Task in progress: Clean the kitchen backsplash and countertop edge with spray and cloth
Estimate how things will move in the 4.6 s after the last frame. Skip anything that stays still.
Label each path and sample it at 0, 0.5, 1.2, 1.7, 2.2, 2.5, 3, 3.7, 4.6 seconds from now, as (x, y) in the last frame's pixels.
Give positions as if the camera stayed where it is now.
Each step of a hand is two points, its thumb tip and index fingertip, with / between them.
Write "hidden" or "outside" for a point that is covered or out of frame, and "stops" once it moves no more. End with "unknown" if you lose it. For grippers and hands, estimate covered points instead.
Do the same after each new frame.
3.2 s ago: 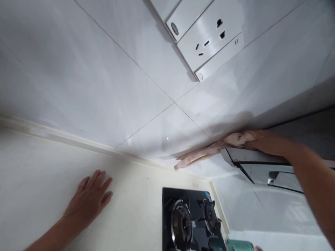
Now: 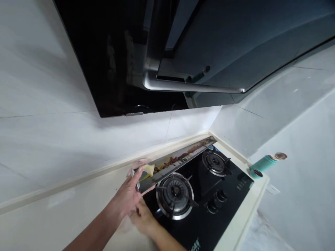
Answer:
long metal grease tray: (178, 160) (184, 166) (181, 176) (175, 177) (172, 150) (179, 140) (176, 133) (172, 123) (181, 119)
left hand: (143, 167)/(145, 164) (145, 183)/(145, 178) (139, 205)/(137, 197) (121, 237)/(113, 219) unknown
right hand: (125, 208)/(125, 200) outside (201, 210)/(191, 199) (206, 160)/(195, 158) (214, 131)/(206, 128) (219, 124)/(210, 117) (219, 116)/(212, 109) (215, 112)/(208, 104) (217, 112)/(218, 116)

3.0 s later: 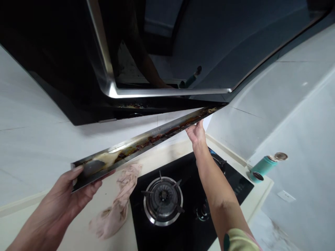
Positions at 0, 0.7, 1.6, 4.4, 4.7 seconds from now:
long metal grease tray: (157, 137) (154, 128) (159, 124) (143, 123) (154, 121)
left hand: (88, 169)/(95, 161) (94, 149)/(101, 144) (84, 136)/(100, 135) (90, 139)/(88, 128) (93, 138)/(90, 128)
right hand: (202, 119)/(195, 112) (199, 115)/(191, 108) (199, 115)/(201, 119) unknown

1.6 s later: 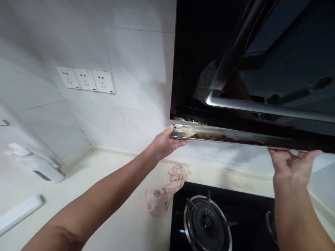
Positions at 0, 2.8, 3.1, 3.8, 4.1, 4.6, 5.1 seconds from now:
long metal grease tray: (241, 138) (225, 131) (239, 133) (252, 137) (252, 136) (250, 133) (238, 133)
left hand: (174, 125)/(182, 127) (179, 128)/(176, 119) (179, 129)/(176, 119) (178, 136)/(172, 121) (177, 132)/(173, 119) (178, 128)/(176, 117) (178, 127)/(177, 119)

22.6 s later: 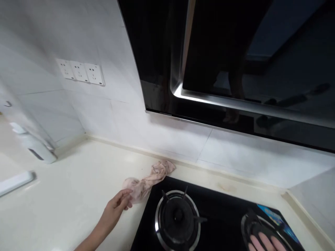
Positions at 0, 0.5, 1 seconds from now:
left hand: (130, 194)/(132, 193) (91, 221)/(98, 219) (90, 225)/(97, 221)

